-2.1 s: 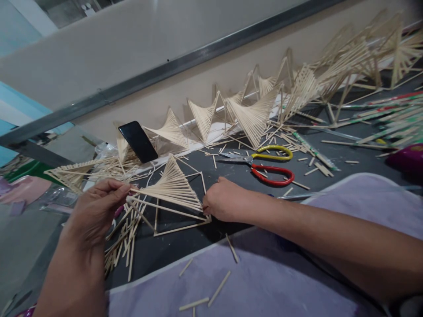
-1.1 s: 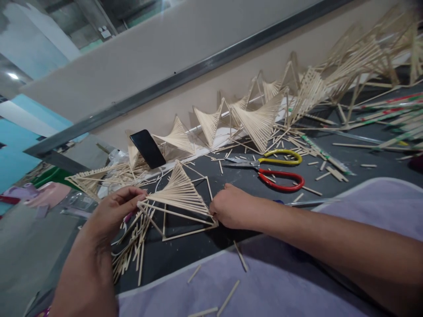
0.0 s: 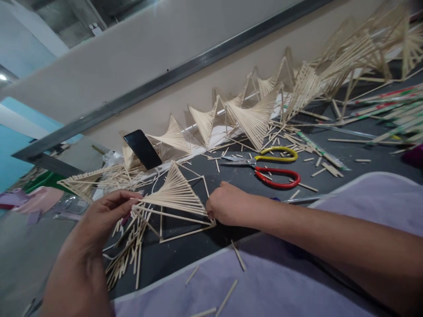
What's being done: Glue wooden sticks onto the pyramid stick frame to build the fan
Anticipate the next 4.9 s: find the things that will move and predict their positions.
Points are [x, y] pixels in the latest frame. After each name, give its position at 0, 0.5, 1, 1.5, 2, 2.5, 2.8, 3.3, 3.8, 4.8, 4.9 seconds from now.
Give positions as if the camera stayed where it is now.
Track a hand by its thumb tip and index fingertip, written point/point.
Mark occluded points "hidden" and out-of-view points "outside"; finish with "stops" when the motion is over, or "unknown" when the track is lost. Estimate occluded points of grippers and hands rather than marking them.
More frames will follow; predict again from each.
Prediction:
thin wooden stick: [173, 207] [172, 206] [173, 206] [173, 207] [172, 206] [170, 207] [158, 208] [173, 209] stops
pyramid stick frame with partial fan: [178, 196] [178, 196] [178, 196] [178, 196] [178, 196] [174, 196] [162, 198] [178, 197] stops
left hand: [138, 203]/[139, 199] [139, 204]/[139, 198] [140, 205]/[139, 198] [139, 202]/[139, 200] [140, 202]/[139, 200] [136, 202]/[133, 201] [122, 209]/[119, 205] [139, 203]/[135, 203] [141, 205]/[138, 204] [144, 205]/[142, 202] [144, 205]/[142, 201]

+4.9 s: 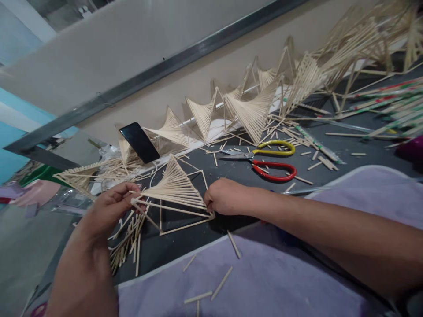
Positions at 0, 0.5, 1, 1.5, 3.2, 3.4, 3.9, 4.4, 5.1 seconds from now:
thin wooden stick: [172, 200] [168, 199] outside hidden hidden hidden hidden hidden outside
scissors with red and yellow handles: [260, 158] [260, 158] [260, 158] [260, 158] [363, 220] outside outside outside outside
left hand: [142, 198]/[140, 194] [134, 193]/[132, 191] outside unknown

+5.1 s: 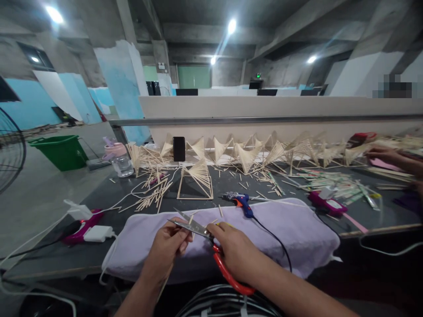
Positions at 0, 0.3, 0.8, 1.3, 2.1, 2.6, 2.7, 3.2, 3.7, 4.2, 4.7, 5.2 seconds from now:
thin wooden stick: [175, 257] [173, 260] [176, 257] [173, 265] [172, 272] [172, 273] [170, 274] [168, 272] [162, 265] [143, 266] [151, 263] [165, 207]
scissors with red and yellow handles: [215, 240] [216, 241] [217, 242] [216, 245] [215, 248] [212, 251] [211, 251] [214, 248] [208, 245] [195, 215] [167, 206] [164, 205]
left hand: [190, 227]/[187, 229] [189, 232]/[186, 234] [192, 229]/[189, 230] [189, 236]/[185, 237] [187, 239]/[185, 244] [188, 240]/[186, 245] [187, 239]/[185, 243] [186, 236]/[186, 244] [177, 238]/[178, 247] [153, 230]/[152, 235] [158, 229]/[156, 235] [162, 188]/[158, 186]
right hand: [223, 250]/[207, 236] [225, 251]/[208, 236] [224, 251]/[209, 237] [226, 253]/[206, 237] [226, 254]/[208, 245] [224, 262]/[210, 253] [223, 259]/[208, 250] [222, 252]/[203, 245] [222, 269]/[200, 259] [199, 223]/[191, 214] [166, 215]/[168, 201] [172, 220]/[167, 216]

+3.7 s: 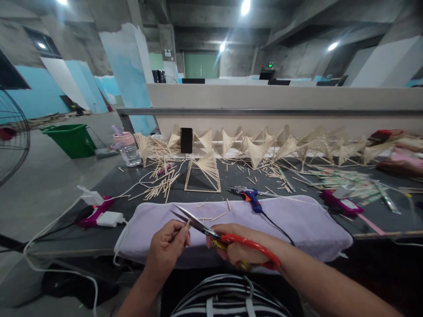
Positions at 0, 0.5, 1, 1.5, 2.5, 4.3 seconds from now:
thin wooden stick: [173, 253] [154, 253] [161, 250] [175, 197] [208, 182] [211, 194]
scissors with red and yellow handles: [219, 237] [204, 207] [174, 197] [170, 196] stops
left hand: [188, 228]/[188, 236] [164, 218]/[162, 224] [167, 218]/[165, 224] [173, 178]/[168, 176] [209, 172]/[211, 170] [217, 189]/[216, 192]
right hand: [234, 261]/[211, 250] [208, 214]/[199, 205] [174, 205]/[176, 192] [181, 210]/[176, 206] [249, 194]/[257, 199] [243, 200]/[246, 199]

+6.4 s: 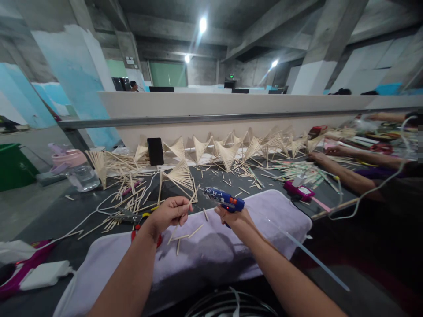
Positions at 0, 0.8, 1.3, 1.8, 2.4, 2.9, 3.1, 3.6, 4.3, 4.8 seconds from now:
thin wooden stick: [184, 212] [173, 207] [173, 203] [173, 202] [174, 201] [174, 200] [174, 199] [172, 199] [172, 205] [178, 203]
blue hot glue gun: [225, 201] [218, 226] [208, 243] [210, 241] [210, 240] [209, 239] [209, 239] [208, 234] [229, 191] [231, 192]
left hand: [190, 206]/[191, 212] [175, 191]/[177, 193] [174, 190]/[176, 192] [174, 190]/[177, 192] [174, 191]/[177, 193] [175, 191]/[177, 193] [175, 191]/[177, 193] [174, 190]/[176, 192] [174, 190]/[176, 192] [179, 190]/[179, 193]
right hand: [214, 207]/[219, 214] [208, 237]/[215, 235] [199, 256]/[205, 250] [198, 254]/[210, 251] [198, 254]/[210, 251] [197, 252]/[210, 249] [197, 252]/[210, 249] [200, 245]/[208, 244] [227, 178]/[225, 186] [219, 187]/[224, 188]

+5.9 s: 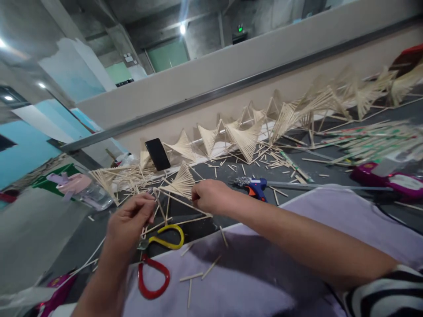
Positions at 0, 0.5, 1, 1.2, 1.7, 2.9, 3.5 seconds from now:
thin wooden stick: [176, 195] [183, 195] [189, 195] [192, 195] [193, 196] [185, 194] [180, 195]
left hand: [156, 204]/[156, 207] [181, 187]/[183, 192] [179, 190]/[177, 196] [177, 189]/[175, 195] [177, 189]/[174, 196] [171, 187]/[174, 185] [182, 201]/[179, 200]
right hand: [198, 205]/[194, 204] [199, 198]/[196, 198] [205, 188]/[201, 187] [213, 189]/[209, 188] [214, 199]/[210, 200] [200, 204]/[202, 202] [202, 203]/[202, 204]

